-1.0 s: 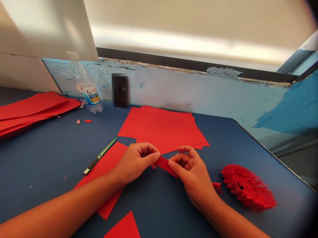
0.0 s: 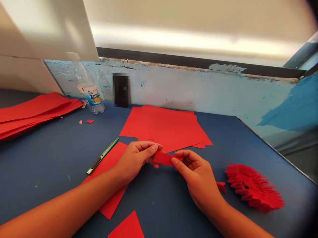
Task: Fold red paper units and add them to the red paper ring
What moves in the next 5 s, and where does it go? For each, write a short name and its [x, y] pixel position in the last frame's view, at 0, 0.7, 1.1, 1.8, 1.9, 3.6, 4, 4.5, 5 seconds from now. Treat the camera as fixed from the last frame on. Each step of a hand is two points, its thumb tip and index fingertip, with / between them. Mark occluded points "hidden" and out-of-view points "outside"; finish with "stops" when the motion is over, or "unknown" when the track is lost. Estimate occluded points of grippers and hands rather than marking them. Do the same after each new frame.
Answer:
small folded red paper piece: [164, 159] [166, 157] [167, 158] [163, 166] [164, 167] [160, 169] [162, 171] stops
left hand: [159, 146]/[163, 148] [160, 145]/[160, 149] [165, 157]/[165, 160] [157, 164]/[157, 167] [158, 167]/[161, 167] [148, 180]/[147, 185] [155, 170]/[160, 170] [160, 175]/[161, 168] [160, 172]/[161, 167]
right hand: [173, 158]/[174, 156] [175, 156]/[177, 156] [173, 157]/[173, 158] [172, 168]/[163, 163] [172, 168]/[163, 163] [171, 171]/[163, 166] [171, 168]/[161, 162] [169, 171]/[169, 170] [169, 169]/[166, 162]

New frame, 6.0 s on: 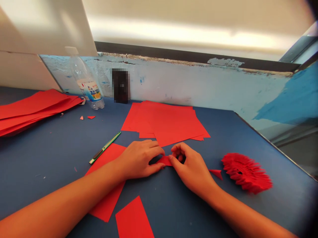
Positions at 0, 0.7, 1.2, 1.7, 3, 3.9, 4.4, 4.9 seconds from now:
small folded red paper piece: [165, 161] [166, 161] [165, 163] [165, 163] [167, 164] [167, 159] [162, 160] [168, 153]
left hand: [163, 164]/[162, 157] [163, 164]/[164, 159] [163, 164]/[164, 157] [162, 163]/[164, 158] [162, 164]/[166, 160] [170, 161]/[169, 160] [170, 156]/[171, 145] [169, 155]/[169, 151]
right hand: [173, 156]/[171, 153] [175, 156]/[174, 151] [173, 167]/[169, 166] [173, 168]/[163, 162] [177, 172]/[173, 176] [171, 166]/[167, 167] [167, 159]/[166, 164] [170, 155]/[167, 159]

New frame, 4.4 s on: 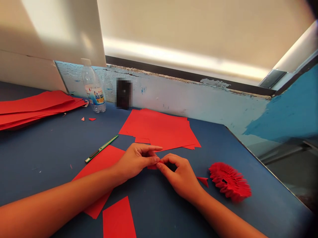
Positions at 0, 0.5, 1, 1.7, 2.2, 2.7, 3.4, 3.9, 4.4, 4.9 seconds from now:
small folded red paper piece: [155, 164] [160, 157] [157, 158] [159, 163] [159, 156] [160, 156] [158, 159] [159, 159] [162, 154] [162, 159]
left hand: [161, 160]/[164, 151] [161, 159]/[162, 156] [161, 163]/[163, 154] [161, 168]/[164, 154] [157, 158]/[158, 146] [160, 156]/[158, 162] [160, 159]/[161, 158] [159, 154]/[159, 145] [160, 155]/[158, 160] [160, 156]/[160, 157]
right hand: [158, 164]/[158, 168] [162, 159]/[159, 163] [163, 158]/[159, 163] [165, 160]/[163, 166] [165, 159]/[166, 165] [166, 157]/[166, 163] [163, 159]/[159, 162] [164, 160]/[158, 153] [163, 156]/[159, 155] [160, 161]/[160, 155]

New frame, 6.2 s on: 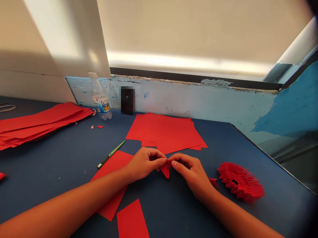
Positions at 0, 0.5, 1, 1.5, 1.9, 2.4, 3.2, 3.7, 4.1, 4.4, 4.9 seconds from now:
small folded red paper piece: [166, 168] [166, 168] [167, 169] [166, 169] [167, 159] [168, 159] [169, 165] [169, 170] stops
left hand: [168, 160]/[167, 163] [168, 159]/[168, 162] [167, 160]/[168, 162] [168, 160]/[165, 164] [165, 155]/[166, 156] [166, 156]/[166, 159] [168, 162]/[167, 163] [168, 159]/[167, 165] stops
right hand: [172, 161]/[168, 162] [170, 159]/[166, 164] [169, 159]/[165, 164] [169, 160]/[167, 168] [166, 163]/[170, 153] [171, 158]/[179, 152] [173, 157]/[179, 154] [171, 160]/[182, 157] stops

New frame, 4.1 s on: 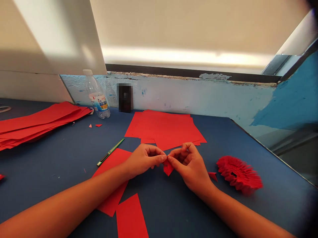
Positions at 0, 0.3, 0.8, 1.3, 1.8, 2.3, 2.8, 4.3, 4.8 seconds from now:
small folded red paper piece: [168, 167] [167, 166] [168, 167] [167, 164] [169, 157] [164, 154] [165, 154] [163, 157] [163, 158]
left hand: [167, 157]/[166, 161] [167, 157]/[166, 160] [167, 158]/[165, 161] [167, 156]/[166, 159] [168, 159]/[168, 157] [167, 156]/[167, 155] [165, 154]/[166, 155] [167, 157]/[166, 152] [167, 158]/[166, 150]
right hand: [170, 156]/[182, 153] [170, 156]/[182, 153] [170, 157]/[182, 154] [169, 156]/[179, 156] [172, 154]/[173, 144] [170, 155]/[168, 154] [170, 155]/[168, 155] [171, 155]/[166, 161] [168, 156]/[168, 163]

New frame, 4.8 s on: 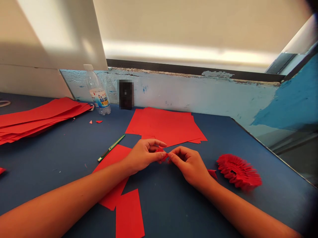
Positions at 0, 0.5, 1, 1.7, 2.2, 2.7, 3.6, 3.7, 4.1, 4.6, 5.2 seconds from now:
left hand: [167, 155]/[166, 148] [168, 154]/[165, 150] [167, 152]/[167, 152] [165, 152]/[166, 151] [166, 154]/[166, 155] [166, 153]/[164, 150] [165, 154]/[165, 156] [166, 153]/[166, 155] [168, 154]/[168, 157] [167, 155]/[170, 155] [170, 156]/[171, 158]
right hand: [169, 153]/[169, 160] [172, 150]/[172, 157] [171, 151]/[170, 157] [171, 153]/[167, 150] [172, 153]/[167, 156] [170, 153]/[167, 151] [169, 153]/[169, 156] [169, 152]/[169, 156] [170, 152]/[166, 154] stops

